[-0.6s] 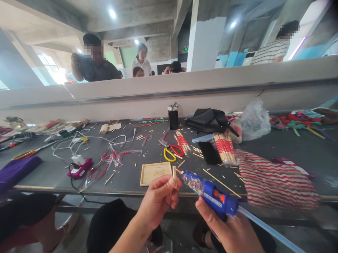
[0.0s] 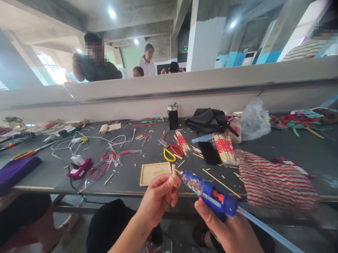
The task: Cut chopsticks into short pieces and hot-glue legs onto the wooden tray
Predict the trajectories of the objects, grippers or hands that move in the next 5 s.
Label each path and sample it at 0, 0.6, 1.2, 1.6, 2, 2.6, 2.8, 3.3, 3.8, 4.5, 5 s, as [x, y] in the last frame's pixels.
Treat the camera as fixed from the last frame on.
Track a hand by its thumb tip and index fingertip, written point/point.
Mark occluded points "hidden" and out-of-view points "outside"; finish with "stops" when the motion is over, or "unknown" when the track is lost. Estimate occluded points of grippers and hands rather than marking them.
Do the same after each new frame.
blue hot glue gun: [209, 195] [208, 198] [207, 199] [207, 200] [207, 202] [212, 201] [217, 189] [197, 170] [196, 170] [194, 166] [194, 166]
short chopstick piece: [174, 172] [173, 171] [172, 170] [172, 169] [172, 169] [170, 164] [164, 161] [161, 164] [180, 173] [179, 167] [180, 165]
short chopstick piece: hidden hidden hidden hidden hidden hidden [194, 181] [194, 181] [194, 181] [188, 167] [182, 165]
left hand: [174, 178]/[181, 184] [174, 177]/[179, 183] [173, 175]/[177, 182] [173, 175]/[177, 181] [174, 174]/[179, 177] [171, 167]/[177, 172] [165, 165]/[171, 167] [161, 168]/[167, 170] [180, 176]/[185, 179] [178, 169]/[184, 172] [182, 169]/[186, 172]
right hand: [197, 210]/[196, 201] [197, 214]/[198, 204] [196, 220]/[196, 207] [197, 225]/[196, 211] [199, 226]/[194, 212] [205, 220]/[201, 211] [210, 196]/[209, 194] [195, 172]/[199, 170] [197, 174]/[197, 166] [191, 171]/[190, 177] [185, 168]/[185, 174]

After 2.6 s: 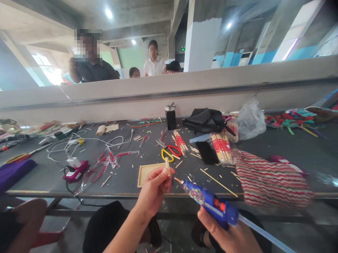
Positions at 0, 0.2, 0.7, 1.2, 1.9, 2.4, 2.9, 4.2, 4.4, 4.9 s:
blue hot glue gun: [209, 202] [215, 189] [194, 170] [194, 170] [191, 167] stops
short chopstick piece: [167, 165] [161, 162] [158, 165] [177, 173] [176, 168] [177, 165] [178, 165] [187, 172] [187, 173] [188, 181]
short chopstick piece: hidden [192, 181] [192, 181] [192, 181] [185, 168] [180, 165] [180, 165] [189, 172] [189, 173] [190, 181]
left hand: [169, 168]/[174, 173] [162, 166]/[168, 168] [159, 169]/[164, 171] [178, 177]/[182, 180] [176, 170]/[181, 172] [179, 169]/[184, 173] [182, 170]/[185, 174] [188, 179]/[193, 183] [187, 178]/[192, 183] [185, 181]/[194, 190]
right hand: [202, 221]/[199, 212] [207, 196]/[207, 194] [193, 173]/[197, 170] [195, 174]/[195, 166] [188, 171]/[188, 177] [182, 169]/[183, 175] [182, 169]/[183, 177] [188, 175]/[189, 180] [189, 176]/[189, 180] [188, 176]/[185, 175]

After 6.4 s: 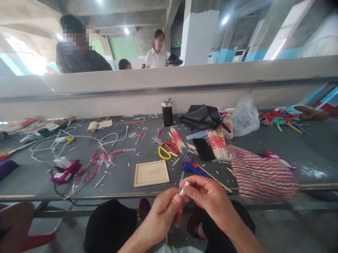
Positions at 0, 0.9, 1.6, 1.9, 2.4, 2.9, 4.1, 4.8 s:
short chopstick piece: [184, 189] [159, 172] [132, 155] [132, 160] [135, 160] [135, 159] [137, 161] [134, 159]
short chopstick piece: [185, 190] [160, 172] [133, 155] [133, 160] [136, 159] [136, 158] [138, 161] [134, 158]
small bunch of cut chopstick pieces: [154, 171] [154, 171] [154, 171] [154, 171] [155, 173] [155, 172] [171, 165] [169, 165]
left hand: [180, 195]/[185, 207] [159, 176]/[161, 183] [135, 157]/[136, 158] [136, 161]/[137, 162] [138, 161]/[139, 162] [139, 161]/[140, 161] [139, 164]/[139, 163] [137, 162]/[137, 161]
right hand: [182, 186]/[180, 187] [156, 173]/[155, 172] [157, 171]/[154, 170] [156, 174]/[156, 173] [158, 172]/[156, 172] [159, 169]/[157, 171] [173, 166]/[173, 164] [170, 162]/[169, 162]

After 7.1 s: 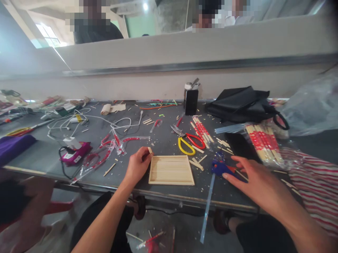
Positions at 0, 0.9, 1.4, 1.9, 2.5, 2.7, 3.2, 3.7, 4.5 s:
blue hot glue gun: [225, 169] [250, 155] [217, 155] [215, 155] [215, 156] [216, 156] [216, 156] [215, 156] [217, 158]
short chopstick piece: [149, 150] [175, 147] [177, 145] [181, 145] [181, 145] [180, 144] [181, 145] [181, 145] [181, 149]
short chopstick piece: [151, 150] [176, 147] [178, 144] [181, 145] [182, 145] [181, 144] [182, 145] [182, 145] [182, 149]
left hand: [152, 154]/[153, 153] [176, 151]/[175, 153] [181, 148]/[181, 148] [183, 149]/[184, 149] [183, 149]/[184, 148] [183, 148]/[183, 147] [183, 150]/[183, 149] [184, 150]/[183, 149] [183, 152]/[183, 152]
right hand: [224, 171]/[230, 159] [243, 158]/[233, 154] [217, 157]/[210, 168] [215, 156]/[210, 169] [214, 157]/[210, 170] [214, 157]/[211, 170] [214, 157]/[211, 171] [213, 157]/[211, 171] [215, 159]/[212, 175]

